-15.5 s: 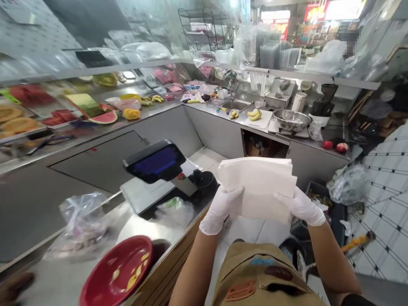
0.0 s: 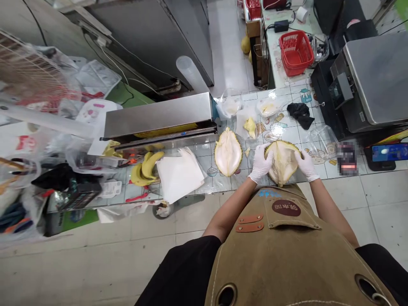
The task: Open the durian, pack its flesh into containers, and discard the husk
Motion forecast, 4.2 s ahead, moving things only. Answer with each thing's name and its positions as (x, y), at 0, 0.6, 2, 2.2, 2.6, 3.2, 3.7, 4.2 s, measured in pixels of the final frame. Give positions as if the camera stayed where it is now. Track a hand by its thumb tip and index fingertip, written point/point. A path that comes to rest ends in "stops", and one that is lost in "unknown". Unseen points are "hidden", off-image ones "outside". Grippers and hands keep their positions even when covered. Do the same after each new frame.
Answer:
large durian husk with stem: (282, 162) (282, 155) (283, 158) (278, 164) (277, 167) (276, 168) (277, 166) (277, 164)
left hand: (271, 151)/(270, 145) (270, 142)/(269, 138) (273, 141)/(272, 135) (269, 147)/(269, 145) (267, 152)/(267, 147) (268, 150)/(266, 148) (270, 147)/(266, 146) (268, 145)/(264, 145)
right hand: (293, 153)/(296, 157) (293, 146)/(295, 154) (292, 146)/(294, 151) (287, 150)/(289, 153) (285, 153)/(288, 156) stops

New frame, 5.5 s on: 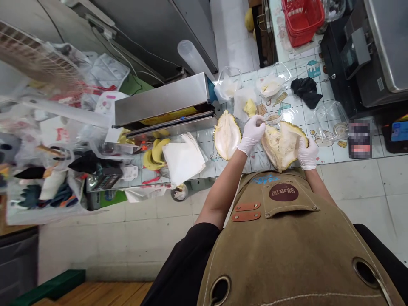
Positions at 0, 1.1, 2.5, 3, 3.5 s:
large durian husk with stem: (290, 144) (306, 157) (344, 159) (274, 164) (228, 168)
left hand: (262, 127)/(265, 122) (262, 128)/(263, 126) (303, 164)/(303, 165) (299, 155)/(301, 155) (199, 192)/(206, 184)
right hand: (299, 136)/(300, 144) (319, 157)/(317, 161) (368, 175)/(362, 161) unknown

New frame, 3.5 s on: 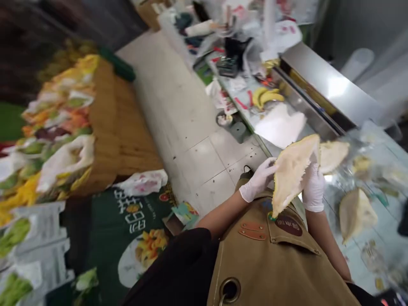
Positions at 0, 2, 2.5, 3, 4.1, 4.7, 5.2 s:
large durian husk with stem: (294, 171) (212, 116) (211, 116) (206, 114) (202, 115) (208, 114) (213, 115)
small green stem tag: (271, 217) (203, 120) (203, 122) (198, 118) hidden hidden (155, 73)
small pale durian piece: hidden hidden hidden hidden (227, 122) (200, 101) (182, 98)
left hand: (281, 167)/(280, 164) (208, 139)/(207, 140) (207, 120)/(209, 123) (199, 118)/(204, 121) (192, 114)/(198, 115) (210, 114)/(210, 116) (169, 94)/(190, 94)

